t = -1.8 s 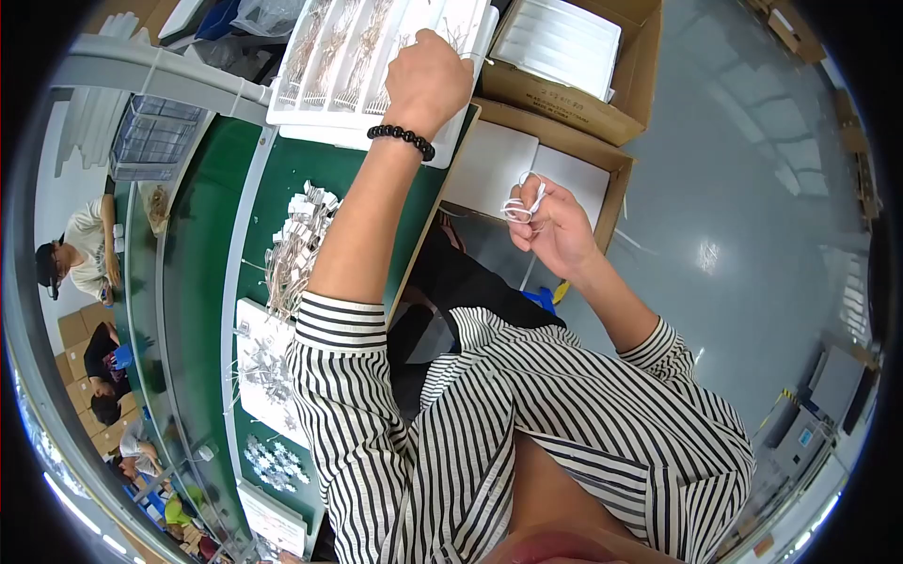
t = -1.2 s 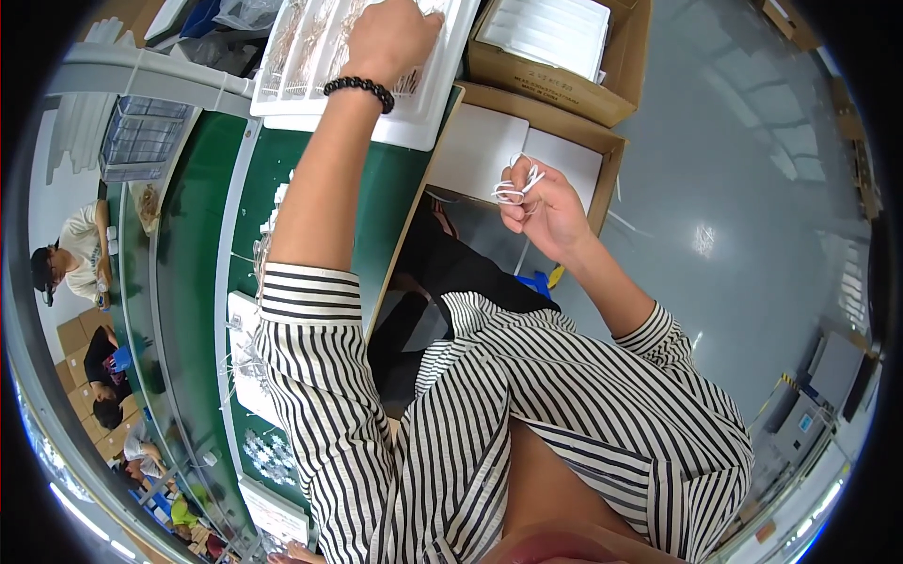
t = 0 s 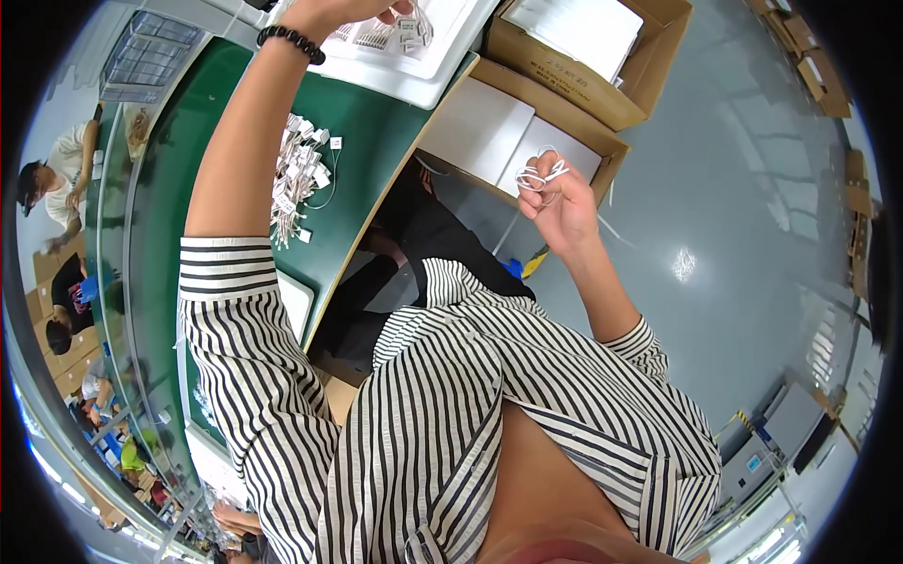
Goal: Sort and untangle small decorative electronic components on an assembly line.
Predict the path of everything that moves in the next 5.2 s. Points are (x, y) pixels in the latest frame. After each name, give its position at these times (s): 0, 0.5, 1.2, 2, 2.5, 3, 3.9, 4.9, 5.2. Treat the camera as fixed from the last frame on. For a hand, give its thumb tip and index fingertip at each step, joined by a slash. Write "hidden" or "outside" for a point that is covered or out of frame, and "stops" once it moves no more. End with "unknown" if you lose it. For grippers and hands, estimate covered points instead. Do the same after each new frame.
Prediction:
bunch of white ties: (540, 173) (444, 117) (418, 142) (485, 157) (507, 148) (524, 133) (497, 134) (502, 151) (514, 155)
small bundle of tagged copper wires: (405, 28) (344, 30) (269, 188) hidden hidden hidden hidden hidden hidden
left hand: outside/(392, 3) outside/(338, 8) (229, 213)/(229, 204) outside outside outside (410, 58)/(412, 53) outside/(418, 8) outside/(410, 9)
right hand: (544, 189)/(544, 175) (462, 119)/(442, 108) (430, 115)/(422, 131) (487, 145)/(473, 148) (507, 142)/(492, 134) (527, 129)/(514, 121) (503, 100)/(507, 130) (503, 118)/(506, 146) (516, 125)/(517, 152)

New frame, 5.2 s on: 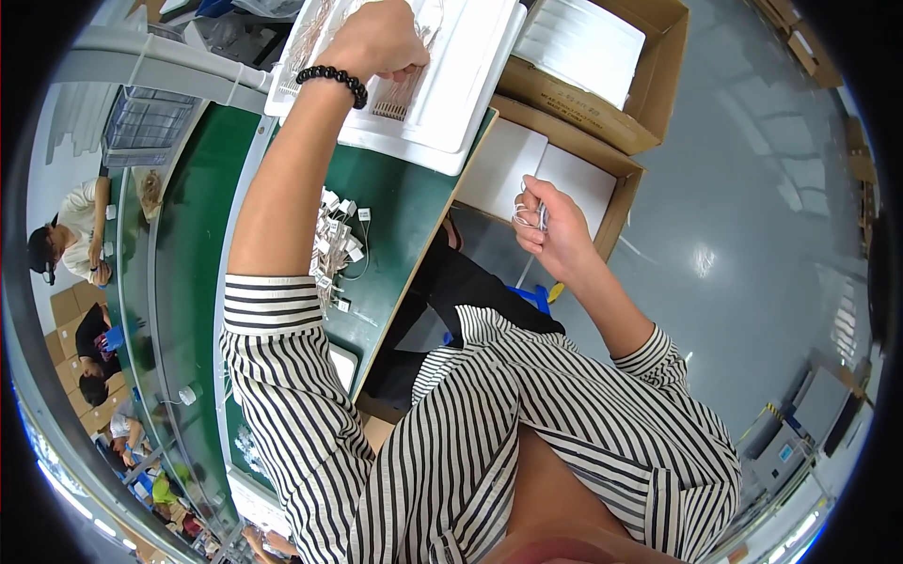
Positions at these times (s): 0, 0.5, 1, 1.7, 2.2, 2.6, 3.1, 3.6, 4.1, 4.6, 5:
bunch of white ties: (532, 214) (537, 217) (476, 231) (358, 262) (365, 239) (338, 235) (345, 232) (353, 205) (333, 440) hidden hidden
bundle of tagged copper wires: (401, 76) (367, 63) (368, 70) (269, 287) (291, 276) (287, 279) (289, 264) hidden hidden hidden hidden
left hand: (424, 52)/(407, 66) (377, 53)/(390, 48) (386, 65)/(411, 60) (242, 273)/(272, 288) (272, 280)/(277, 279) (309, 279)/(298, 266) (306, 277)/(303, 271) (290, 285)/(263, 266) (347, 453)/(323, 458) (358, 501)/(344, 501) (306, 510)/(294, 511)

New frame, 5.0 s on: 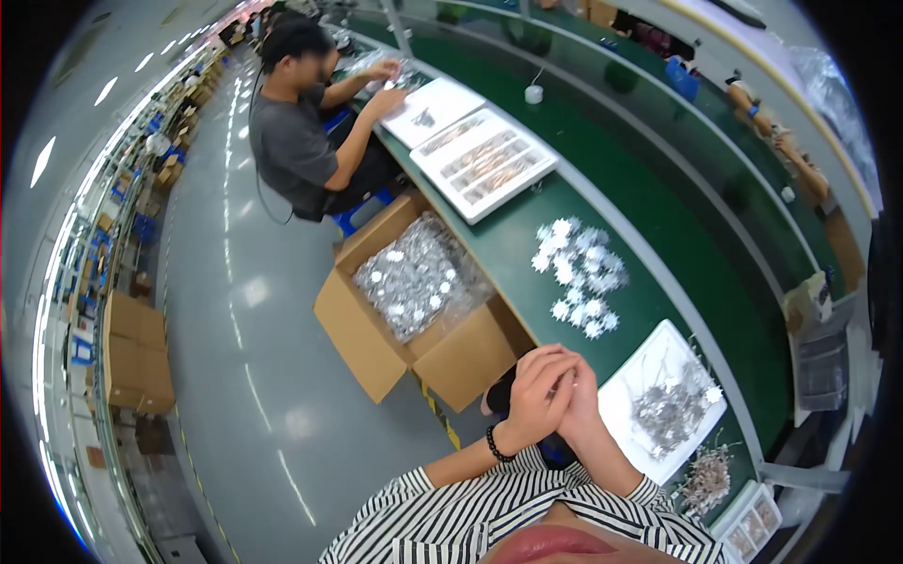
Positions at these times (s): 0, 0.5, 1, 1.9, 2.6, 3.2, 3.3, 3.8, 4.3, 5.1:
left hand: (570, 379)/(577, 362) (517, 264)/(518, 235) (367, 266)/(373, 256) (387, 446)/(393, 453) (587, 432)/(578, 432) (585, 393)/(585, 373) (582, 370)/(580, 356) (585, 369)/(580, 355) (563, 417)/(560, 421) (588, 469)/(595, 463)
right hand: (563, 351)/(550, 357) (504, 240)/(496, 259) outside/(483, 8) outside (627, 446)/(622, 440) (580, 521)/(581, 518) (621, 510)/(634, 501) (673, 479)/(684, 471) (739, 470)/(739, 457) (730, 456)/(734, 445)

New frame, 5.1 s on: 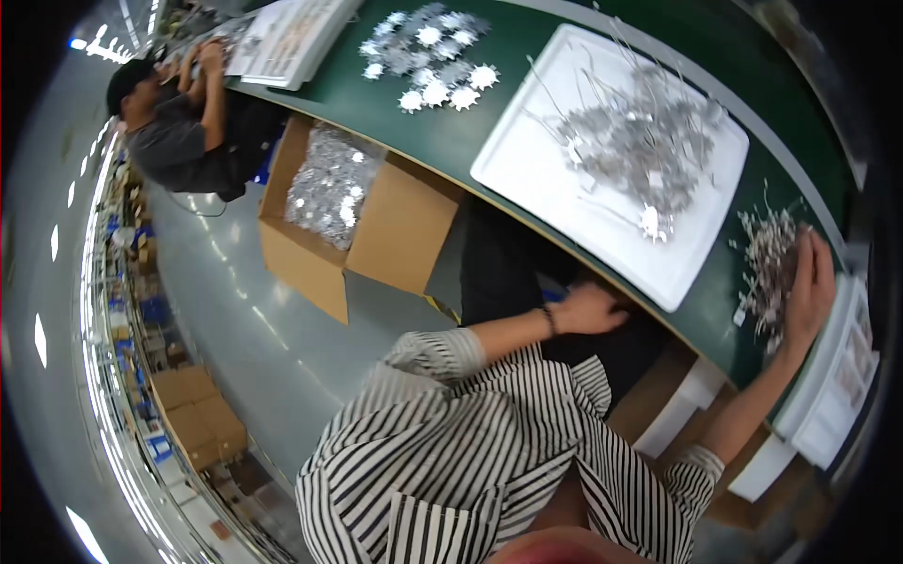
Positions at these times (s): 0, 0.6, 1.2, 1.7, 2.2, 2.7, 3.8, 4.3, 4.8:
silver star ornament: hidden hidden (529, 22) (605, 98) (609, 104) (614, 119) (616, 170) (665, 222) (706, 224)
single tagged copper wire: hidden hidden (691, 120) (624, 129) (626, 129) (634, 144) (631, 176) (632, 217) (634, 220)
left hand: (613, 312)/(621, 300) (506, 40)/(486, 27) (542, 42)/(527, 15) (611, 130)/(615, 86) (609, 130)/(622, 89) (605, 138)/(627, 106) (608, 175)/(621, 149) (601, 130)/(601, 116) (507, 76)/(500, 57)
right hand: (806, 247)/(806, 229) (843, 189)/(840, 178) (702, 132)/(688, 115) (633, 147)/(630, 166) (635, 135)/(627, 160) (644, 140)/(627, 158) (645, 195)/(638, 191) (658, 232)/(686, 194) (806, 232)/(809, 222)

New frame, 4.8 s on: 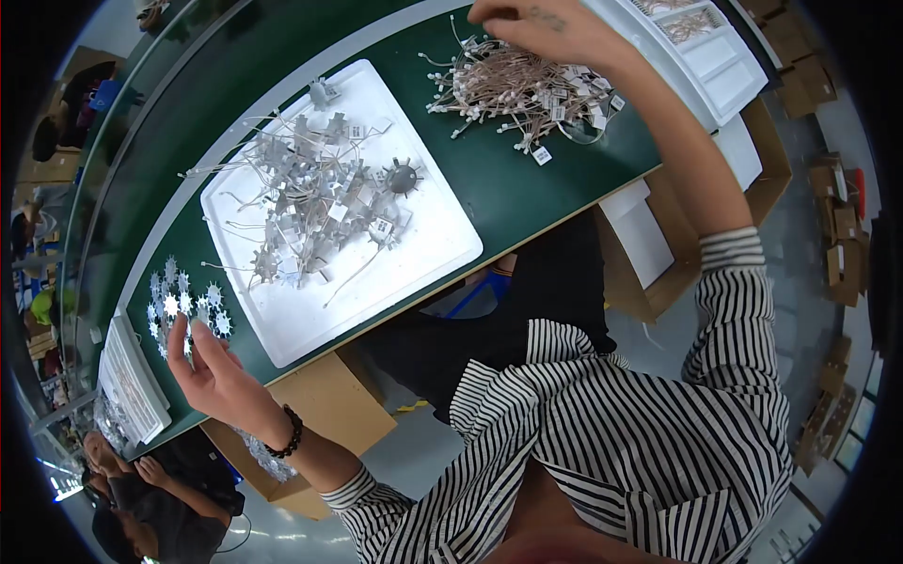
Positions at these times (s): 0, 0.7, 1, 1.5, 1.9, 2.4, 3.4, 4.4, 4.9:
silver star ornament: hidden hidden hidden hidden hidden hidden (182, 291) (251, 304) (282, 297)
single tagged copper wire: hidden hidden hidden hidden hidden hidden (247, 308) (245, 323) (281, 310)
left hand: (201, 323)/(187, 313) (209, 376)/(198, 359) (196, 409)/(186, 383) (212, 393)/(204, 369) (210, 388)/(202, 364) (204, 358)/(203, 354) (170, 313)/(173, 294) (208, 323)/(239, 311) (246, 310)/(270, 309)
right hand: (478, 31)/(470, 21) (458, 33)/(453, 34) (491, 78)/(472, 64) (501, 43)/(472, 30) (566, 29)/(530, 14) (627, 101)/(609, 88) (279, 302)/(273, 300) (278, 321)/(257, 327) (301, 319)/(278, 310)

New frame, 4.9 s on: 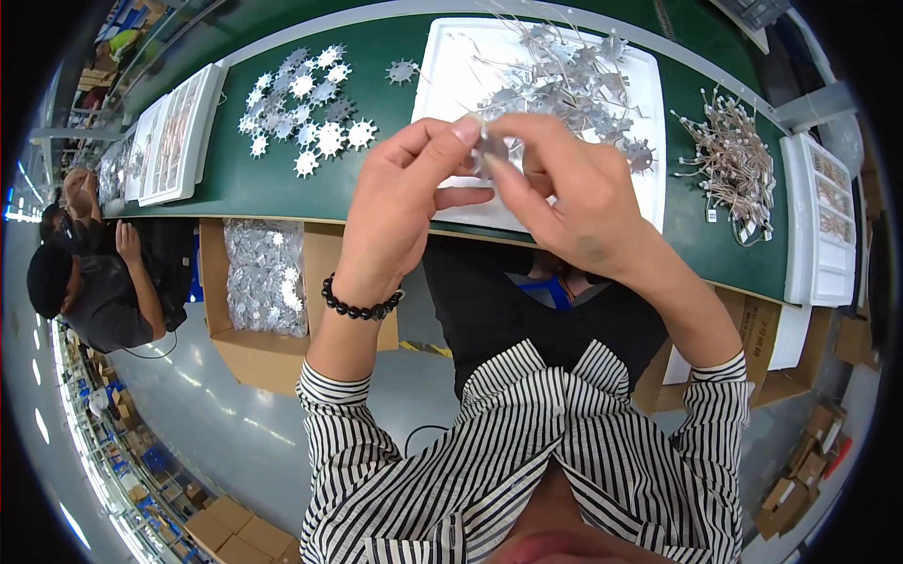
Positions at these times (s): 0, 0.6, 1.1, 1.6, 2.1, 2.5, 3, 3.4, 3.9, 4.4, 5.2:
silver star ornament: (487, 151) (516, 155) (422, 150) stops
single tagged copper wire: (497, 159) (530, 173) (484, 147) hidden hidden hidden hidden hidden hidden hidden hidden
silver star ornament: hidden hidden hidden (346, 49) (357, 131) (429, 141) (518, 173) (524, 166) (611, 184) (615, 182) (612, 147)
single tagged copper wire: hidden hidden hidden hidden (737, 212) (776, 222) (556, 193) (539, 179) (615, 205) (628, 202) hidden
left hand: (468, 129)/(478, 150) (510, 146)/(496, 161) (368, 55)/(342, 65) (367, 56)/(343, 56) (353, 142)/(340, 120) (446, 155)/(420, 125) (536, 207)/(518, 160) (527, 205)/(521, 157) (556, 184)/(560, 173) (374, 128)/(327, 109) (333, 168)/(314, 147)
right hand: (504, 182)/(498, 156) (527, 202)/(521, 165) (547, 172)/(546, 121) (743, 247)/(748, 228) (734, 237)/(737, 227) (778, 215)/(783, 203) (564, 205)/(566, 191) (549, 196)/(543, 183) (597, 213)/(591, 176) (619, 202)/(626, 168) (747, 206)/(750, 199)

